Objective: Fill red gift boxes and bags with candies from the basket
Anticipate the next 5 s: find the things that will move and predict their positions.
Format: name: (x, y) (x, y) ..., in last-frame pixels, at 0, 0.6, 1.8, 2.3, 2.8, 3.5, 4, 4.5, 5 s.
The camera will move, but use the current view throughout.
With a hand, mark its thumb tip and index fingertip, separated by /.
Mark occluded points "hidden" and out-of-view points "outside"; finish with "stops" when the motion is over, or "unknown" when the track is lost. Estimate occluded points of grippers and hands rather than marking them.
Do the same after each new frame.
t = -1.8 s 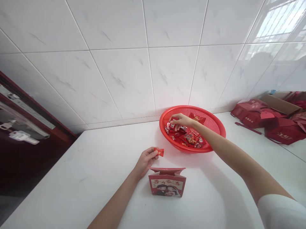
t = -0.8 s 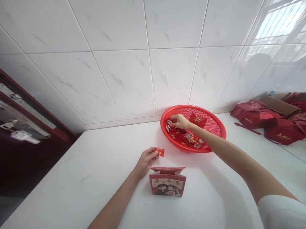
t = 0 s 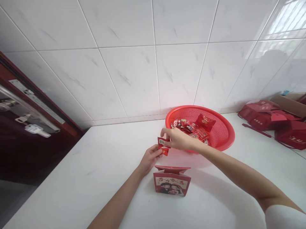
small orange-red candy: (164, 151) (169, 158) (168, 158) (164, 153) (166, 153) stops
red candy with white label: (163, 142) (166, 149) (167, 150) (162, 145) (164, 146) stops
left hand: (163, 149)/(164, 146) (167, 154)/(169, 154) (168, 152)/(171, 150) (162, 147)/(165, 146) (163, 148)/(165, 148) stops
right hand: (164, 142)/(162, 140) (170, 151)/(166, 149) (167, 151)/(169, 154) (186, 143)/(177, 131) (194, 145)/(188, 129) (195, 118)/(196, 116) (192, 125)/(184, 121) (190, 134)/(181, 132) (189, 129)/(185, 129)

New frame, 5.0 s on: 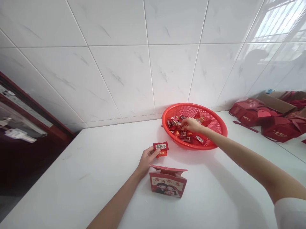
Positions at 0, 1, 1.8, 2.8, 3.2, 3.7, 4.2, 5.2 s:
small orange-red candy: (163, 154) (163, 154) (160, 153) (160, 153) (160, 152) (159, 153) (160, 153) (155, 150)
red candy with white label: (161, 146) (158, 145) (157, 145) (156, 144) (155, 144) (156, 143) (157, 143) (150, 141)
dark red candy packet with gold print: (184, 126) (161, 147) (163, 148) (164, 147) (165, 145) (165, 147) (164, 146) (159, 144)
left hand: (161, 149)/(163, 148) (162, 150)/(163, 150) (158, 147)/(156, 154) (157, 146)/(156, 152) (157, 146)/(157, 149) (157, 146)/(157, 146) (159, 147)/(158, 148) (153, 143)/(151, 148)
right hand: (183, 128)/(181, 127) (167, 145)/(163, 147) (168, 148)/(162, 144) (161, 147)/(163, 148) (163, 145)/(165, 145) (162, 148)/(163, 146) (161, 149)/(163, 147) (182, 130)/(180, 129)

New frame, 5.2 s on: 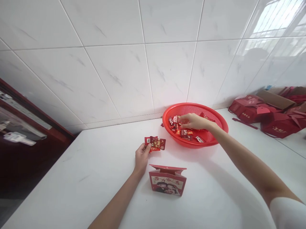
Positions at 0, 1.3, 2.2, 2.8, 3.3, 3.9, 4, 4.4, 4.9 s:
right hand: (182, 128)/(179, 128) (189, 140)/(179, 132) (185, 124)/(181, 121) (197, 140)/(195, 138) (193, 130)/(184, 129) (193, 129)/(186, 131) (192, 129)/(188, 132) (189, 128)/(183, 126) (175, 129)/(175, 126)

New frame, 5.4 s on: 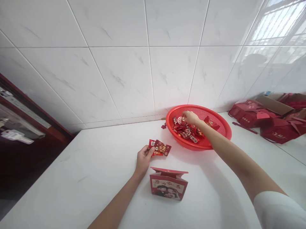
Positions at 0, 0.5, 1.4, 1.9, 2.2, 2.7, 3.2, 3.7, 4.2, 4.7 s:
red candy with white label: (153, 143) (153, 143) (153, 143) (154, 145) (158, 148) (159, 151) hidden hidden hidden hidden
dark red candy packet with gold print: (163, 148) (162, 148) (163, 149) (162, 149) (164, 152) (163, 158) (164, 161) hidden hidden hidden
red and gold candy: hidden hidden (172, 115) (175, 152) (174, 165) (175, 164) (175, 160) (169, 158) stops
left hand: (156, 146)/(155, 150) (157, 147)/(155, 150) (157, 146)/(155, 150) (158, 147)/(156, 150) (161, 152)/(158, 156) (159, 156)/(157, 154) (162, 162)/(156, 166) (163, 165)/(169, 170) (167, 163)/(172, 169) (163, 161)/(168, 173)
right hand: (180, 121)/(181, 118) (181, 128)/(181, 125) (175, 117)/(171, 112) (175, 157)/(170, 149) (177, 167)/(172, 166) (177, 165)/(171, 166) (175, 159)/(170, 154) (167, 155)/(168, 149) (170, 166)/(165, 156) (167, 161)/(173, 163)

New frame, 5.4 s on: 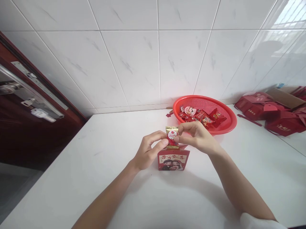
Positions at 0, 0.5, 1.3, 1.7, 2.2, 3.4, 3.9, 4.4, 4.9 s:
red and gold candy: (172, 136) (172, 137) (172, 137) (170, 141) (172, 138) (173, 135) (172, 140) (174, 136) (185, 136)
left hand: (168, 138)/(173, 145) (169, 140)/(173, 146) (169, 139)/(171, 147) (166, 138)/(171, 151) (165, 137)/(171, 144) (166, 137)/(168, 145) (166, 136)/(170, 150) (167, 138)/(173, 143) (167, 146)/(172, 151)
right hand: (172, 140)/(177, 142) (173, 141)/(177, 143) (172, 141)/(175, 142) (174, 139)/(169, 133) (172, 137)/(177, 139) (178, 139)/(172, 129) (176, 141)/(174, 136) (176, 135)/(179, 137) (183, 139)/(186, 138)

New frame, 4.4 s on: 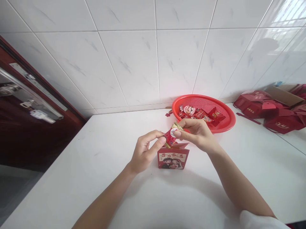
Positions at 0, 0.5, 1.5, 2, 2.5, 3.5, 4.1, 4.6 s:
red gift bag with couple picture: (173, 157) (173, 158) (173, 155) (178, 170) (175, 171) (171, 161) (174, 170) (173, 167)
red and gold candy: (173, 135) (183, 135) hidden hidden hidden hidden hidden hidden
left hand: (166, 137)/(171, 142) (166, 145)/(171, 150) (170, 154)/(173, 139) (173, 176)/(180, 172) (171, 179)/(173, 176) (167, 164)/(171, 152) (170, 180)/(172, 171) (168, 176)/(171, 165)
right hand: (174, 134)/(177, 136) (181, 138)/(184, 137) (177, 134)/(177, 135) (170, 138)/(168, 135) (165, 146)/(162, 139) (171, 145)/(171, 142) (165, 140)/(160, 133) (166, 135)/(162, 128)

